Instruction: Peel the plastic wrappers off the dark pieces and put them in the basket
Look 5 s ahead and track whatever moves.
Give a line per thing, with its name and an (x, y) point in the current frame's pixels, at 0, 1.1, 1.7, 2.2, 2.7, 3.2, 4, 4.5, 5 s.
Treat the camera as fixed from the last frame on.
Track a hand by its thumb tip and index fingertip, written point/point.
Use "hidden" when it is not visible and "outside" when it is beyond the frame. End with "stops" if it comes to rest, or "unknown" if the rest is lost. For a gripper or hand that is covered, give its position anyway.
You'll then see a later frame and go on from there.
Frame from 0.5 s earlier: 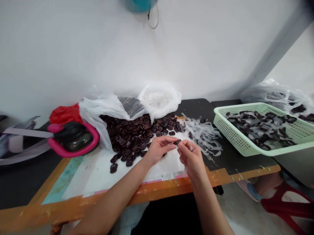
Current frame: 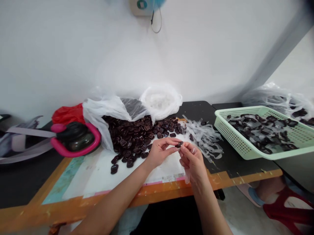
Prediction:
dark brown plastic piece: hidden hidden hidden (166, 147) (167, 143) (170, 149) (169, 140) (174, 141) (177, 145)
translucent plastic strip: hidden hidden hidden (186, 145) (190, 147) (178, 144) (176, 141) (178, 144) (180, 146)
left hand: (179, 150)/(178, 147) (170, 138)/(170, 142) (170, 153)/(170, 152) (171, 140)/(172, 139) (175, 144)/(174, 141) (175, 142)/(177, 148) (173, 140)/(172, 137) (176, 144)/(174, 143) (180, 150)/(177, 143)
right hand: (183, 146)/(183, 150) (177, 150)/(177, 146) (226, 129)/(224, 129) (189, 137)/(184, 134) (189, 136)/(184, 131) (181, 141)/(184, 145) (180, 144)/(179, 144) (179, 143)/(181, 149) (181, 145)/(183, 149)

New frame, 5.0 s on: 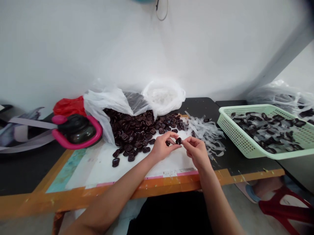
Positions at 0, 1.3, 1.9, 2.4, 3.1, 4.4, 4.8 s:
translucent plastic strip: (182, 142) hidden hidden (177, 145) (177, 146) (176, 146) (177, 143)
left hand: (182, 146)/(179, 139) (183, 148)/(182, 141) (183, 149)/(182, 142) (184, 151)/(183, 144) (184, 151)/(184, 144) (183, 149)/(183, 144) (181, 145)/(182, 141)

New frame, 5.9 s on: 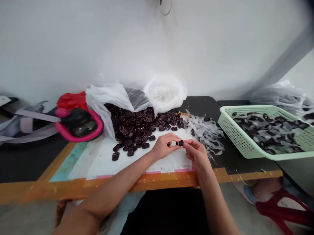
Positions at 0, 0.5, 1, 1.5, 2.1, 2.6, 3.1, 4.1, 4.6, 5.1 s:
dark brown plastic piece: (180, 143) (180, 144) (180, 141) (180, 143) (180, 138) stops
dark brown plastic piece: (169, 144) (169, 143) (168, 141) (169, 142) hidden hidden hidden (166, 139) stops
left hand: (182, 147)/(183, 141) (182, 148)/(182, 141) (179, 141)/(179, 142) (177, 141)/(177, 143) (182, 141)/(181, 138) (179, 137)/(181, 137) (179, 137)/(181, 135) (178, 137)/(178, 135) (179, 138)/(179, 135) (179, 139)/(180, 137)
right hand: (186, 144)/(185, 144) (184, 144)/(182, 138) (184, 144)/(181, 141) (178, 146)/(179, 142) (184, 140)/(184, 141) (186, 137)/(183, 139) (183, 138)/(184, 143) (183, 135)/(181, 141) (182, 137)/(182, 140) (183, 137)/(182, 140)

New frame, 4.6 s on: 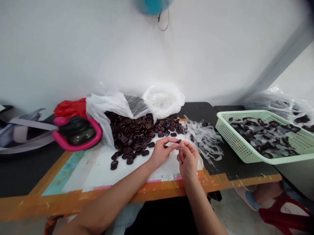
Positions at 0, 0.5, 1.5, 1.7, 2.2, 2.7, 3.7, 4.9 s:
dark brown plastic piece: (179, 142) (179, 143) (179, 142) (179, 144) (178, 145) (187, 143) hidden hidden
dark brown plastic piece: (166, 146) (166, 147) (165, 147) (164, 147) (165, 145) (166, 143) (167, 139) (176, 124)
dark brown plastic piece: hidden hidden hidden hidden (166, 154) (166, 154) (172, 144) hidden
left hand: (178, 145)/(178, 142) (179, 146)/(179, 144) (178, 146)/(178, 144) (177, 144)/(178, 147) (176, 143)/(176, 146) (171, 138)/(171, 142) (174, 138)/(174, 141) (183, 122)/(183, 126)
right hand: (182, 143)/(182, 146) (182, 144)/(182, 146) (182, 144)/(182, 145) (181, 144)/(182, 144) (176, 150)/(179, 142) (190, 142)/(192, 138) (201, 116)/(200, 112) (189, 122)/(187, 126)

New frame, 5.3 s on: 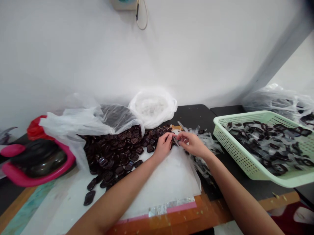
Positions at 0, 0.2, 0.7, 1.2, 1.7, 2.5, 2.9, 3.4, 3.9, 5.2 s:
dark brown plastic piece: (166, 138) (167, 138) (173, 137) (173, 136) (172, 136) (172, 136) (173, 137) (174, 138) stops
translucent plastic strip: (176, 140) (174, 140) (176, 140) (178, 140) (178, 136) (177, 141) (176, 138) (176, 137) (173, 134) hidden
left hand: (174, 135)/(176, 137) (175, 135)/(175, 137) (171, 133)/(174, 134) (172, 134)/(172, 132) (171, 132)/(174, 135) (171, 133)/(174, 136) (173, 134)/(176, 136) (175, 135)/(176, 138) (174, 135)/(172, 138) (175, 136)/(173, 140)
right hand: (178, 144)/(176, 141) (177, 144)/(176, 144) (176, 146)/(176, 144) (180, 136)/(180, 136) (178, 136)/(179, 139) (179, 134)/(179, 137) (176, 139)/(178, 144) (176, 140)/(179, 144) (177, 141)/(176, 134) (177, 141)/(175, 137)

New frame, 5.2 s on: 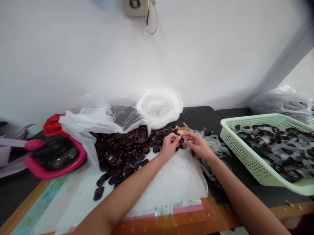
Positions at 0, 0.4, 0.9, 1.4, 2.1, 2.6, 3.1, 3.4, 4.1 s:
left hand: (182, 137)/(179, 141) (181, 137)/(181, 139) (182, 139)/(180, 137) (179, 140)/(177, 137) (180, 141)/(179, 138) (178, 139)/(174, 135) (184, 139)/(182, 136) (184, 137)/(180, 137) (183, 138)/(180, 137)
right hand: (184, 141)/(181, 138) (185, 139)/(182, 136) (185, 140)/(180, 136) (184, 143)/(179, 138) (182, 144)/(180, 139) (182, 143)/(180, 140) (187, 135)/(187, 136) stops

